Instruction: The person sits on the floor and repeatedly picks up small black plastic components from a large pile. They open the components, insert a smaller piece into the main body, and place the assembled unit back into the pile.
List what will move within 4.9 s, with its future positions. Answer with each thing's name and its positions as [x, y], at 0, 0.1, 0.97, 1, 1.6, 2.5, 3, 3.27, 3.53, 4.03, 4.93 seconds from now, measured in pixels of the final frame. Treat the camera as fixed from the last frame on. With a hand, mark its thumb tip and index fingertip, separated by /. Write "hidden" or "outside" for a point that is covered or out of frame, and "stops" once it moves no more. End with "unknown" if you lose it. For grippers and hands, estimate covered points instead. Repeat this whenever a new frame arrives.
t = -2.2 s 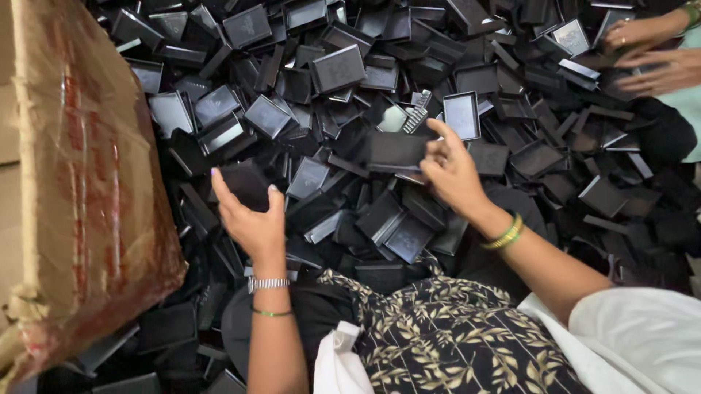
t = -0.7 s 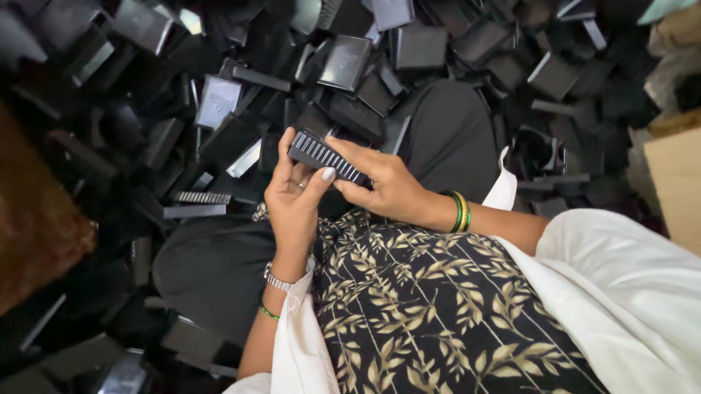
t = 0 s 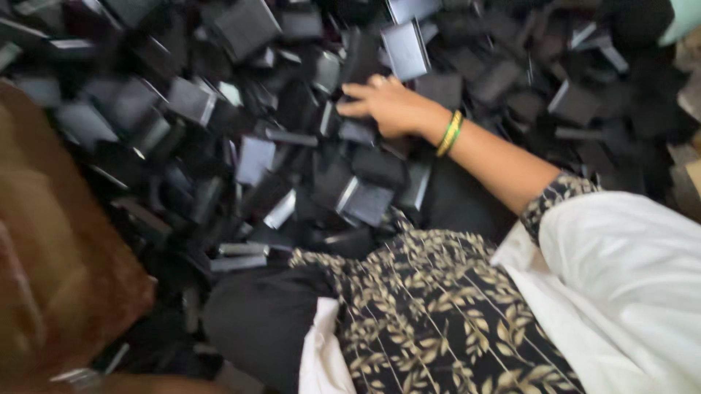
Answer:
black plastic case shell: [357, 131] [357, 132] [287, 189] [289, 190] [320, 207] [336, 235] hidden hidden hidden hidden hidden
black ribbed plastic insert: [361, 57] [361, 57] [350, 63] [351, 63] [346, 195] [335, 234] hidden hidden hidden hidden hidden
black plastic case shell: hidden hidden [351, 141] [351, 141] [351, 141] [351, 141] [351, 140] [317, 197] [310, 199] [320, 194] hidden
black ribbed plastic insert: hidden hidden hidden hidden [351, 70] [351, 70] [351, 70] [351, 70] [352, 61] [316, 180] hidden
right hand: [386, 124]/[344, 111] [387, 129]/[344, 113] [354, 93]/[362, 61] [354, 93]/[362, 64] [358, 192]/[346, 176] [354, 235]/[332, 200] [353, 157]/[351, 142] [323, 188]/[314, 181] [337, 75]/[363, 47] [340, 190]/[317, 165] [335, 65]/[329, 50]

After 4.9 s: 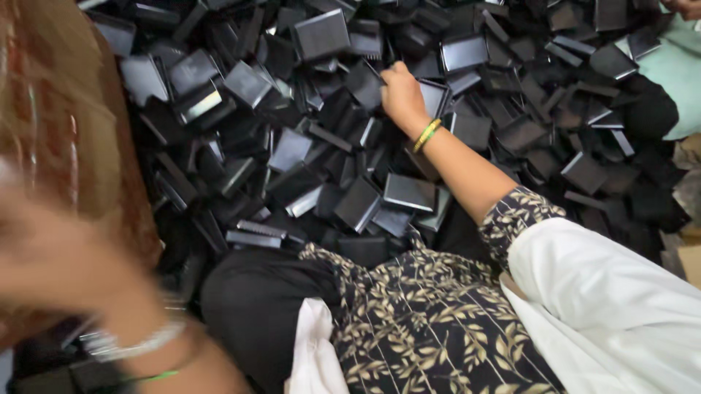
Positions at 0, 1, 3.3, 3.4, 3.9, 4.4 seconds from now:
black plastic case shell: [367, 85] [305, 150] hidden hidden hidden hidden
black plastic case shell: hidden hidden hidden [267, 115] [255, 179] [323, 197]
black ribbed plastic insert: hidden hidden hidden hidden [266, 110] [341, 185]
left hand: [107, 175]/[90, 159] [279, 147]/[282, 128] [288, 179]/[287, 165] [277, 177]/[272, 161] [235, 182]/[256, 164] [327, 195]/[305, 162]
right hand: [383, 84]/[381, 70] [361, 71]/[363, 34] unknown

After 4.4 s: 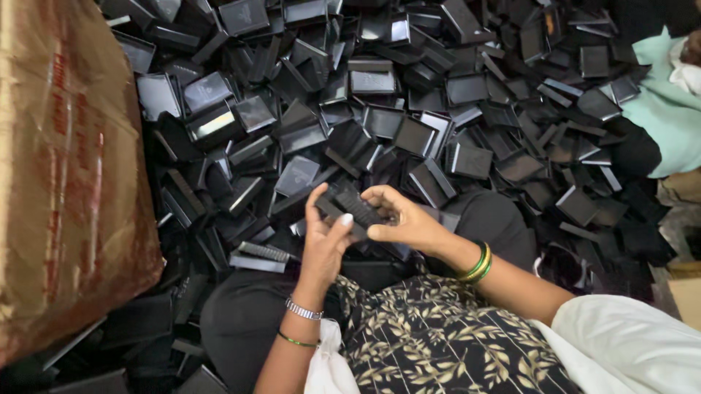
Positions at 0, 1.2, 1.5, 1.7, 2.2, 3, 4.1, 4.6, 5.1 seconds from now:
black plastic case shell: hidden hidden [343, 140] [338, 142] [262, 196] [351, 220] hidden hidden hidden
black ribbed plastic insert: hidden hidden hidden hidden [304, 124] [374, 213] hidden hidden hidden
black plastic case shell: [414, 136] [414, 136] [414, 136] [414, 136] [414, 136] [414, 136] [414, 136] [386, 141] [350, 166]
right hand: [369, 227]/[359, 195] [381, 210]/[375, 195] [343, 161]/[348, 144] [336, 152]/[339, 145] [302, 158]/[294, 144] [387, 233]/[378, 206] [392, 166]/[392, 150] [393, 132]/[393, 122] [354, 155]/[355, 152]

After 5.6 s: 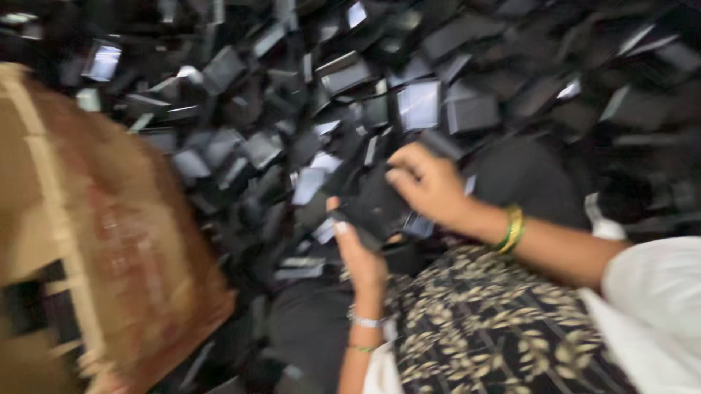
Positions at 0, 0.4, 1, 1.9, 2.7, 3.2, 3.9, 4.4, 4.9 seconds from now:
black plastic case shell: [354, 229] [374, 232] [389, 231] hidden hidden hidden hidden hidden hidden
black ribbed plastic insert: [380, 195] [387, 229] [392, 227] hidden hidden hidden hidden hidden hidden
black plastic case shell: hidden hidden hidden [377, 108] [331, 162] [387, 234] hidden hidden hidden
black ribbed plastic insert: hidden hidden hidden hidden [474, 185] [391, 229] hidden hidden hidden
black plastic case shell: hidden hidden hidden hidden [475, 113] [475, 113] [464, 113] [448, 152] [388, 210]
left hand: [341, 226]/[333, 201] [361, 232]/[341, 215] [383, 230]/[358, 203] [244, 184]/[239, 181] [348, 170]/[317, 147] [387, 236]/[361, 209] [274, 251]/[259, 240] [395, 176]/[397, 163] [369, 202]/[374, 189]
right hand: [390, 178]/[393, 169] [405, 254]/[379, 213] [402, 247]/[383, 205] [401, 114]/[392, 107] [488, 200]/[465, 164] [407, 264]/[391, 213] [477, 129]/[458, 87] [471, 158]/[440, 151] [419, 198]/[404, 162]

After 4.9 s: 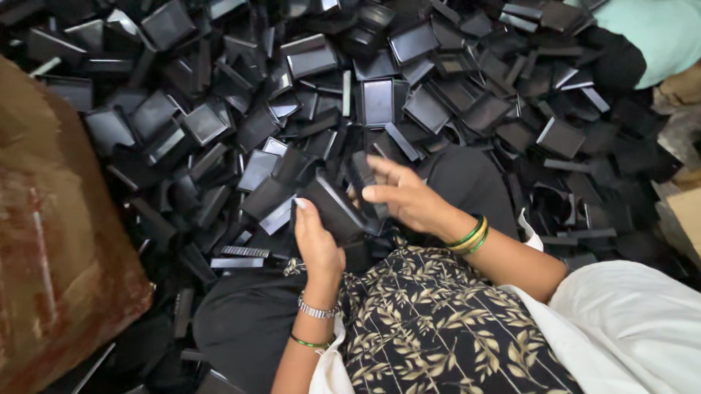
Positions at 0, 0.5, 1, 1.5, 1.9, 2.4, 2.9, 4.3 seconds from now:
black plastic case shell: [332, 208] [351, 224] [344, 223] [251, 239] hidden hidden hidden hidden
black ribbed plastic insert: [367, 189] [356, 207] [350, 212] [250, 234] hidden hidden hidden hidden
black plastic case shell: hidden hidden hidden hidden hidden hidden [366, 154] [336, 208]
left hand: [313, 197]/[320, 185] [353, 229]/[337, 193] [349, 227]/[317, 192] [258, 242]/[242, 222] [186, 190]/[173, 175] [315, 198]/[318, 184] [308, 200]/[305, 188] [323, 210]/[301, 183]
right hand: [365, 198]/[354, 159] [363, 218]/[347, 182] [356, 243]/[342, 193] [352, 228]/[343, 198] [386, 164]/[388, 139] [336, 182]/[324, 171] [377, 179]/[376, 151] [368, 203]/[355, 179]

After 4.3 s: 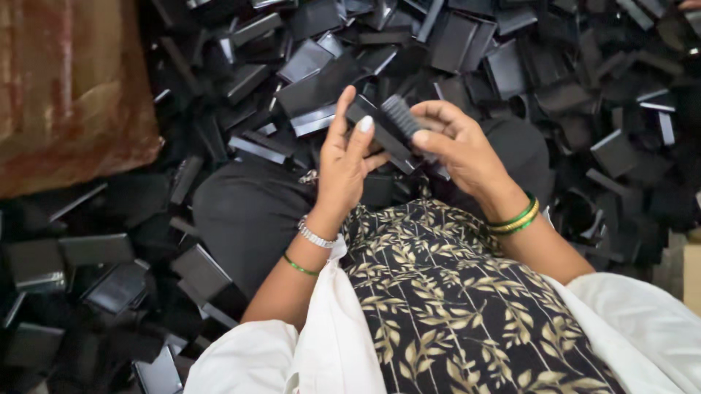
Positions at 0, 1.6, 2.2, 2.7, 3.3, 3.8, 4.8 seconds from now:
black plastic case shell: hidden hidden [374, 142] [375, 151] [321, 106] hidden hidden
black ribbed plastic insert: hidden [423, 24] [397, 108] [390, 134] [326, 100] hidden hidden
black plastic case shell: hidden hidden hidden hidden hidden [403, 72] [192, 159]
left hand: [365, 130]/[350, 94] [378, 45]/[383, 42] [368, 127]/[379, 117] [371, 149]/[354, 108] [317, 112]/[316, 81] [297, 61]/[298, 61] [146, 169]/[164, 131]
right hand: [416, 140]/[410, 111] [424, 47]/[437, 11] [402, 134]/[401, 91] [408, 158]/[395, 124] [396, 177]/[392, 137] [419, 77]/[410, 63] [271, 106]/[237, 83]

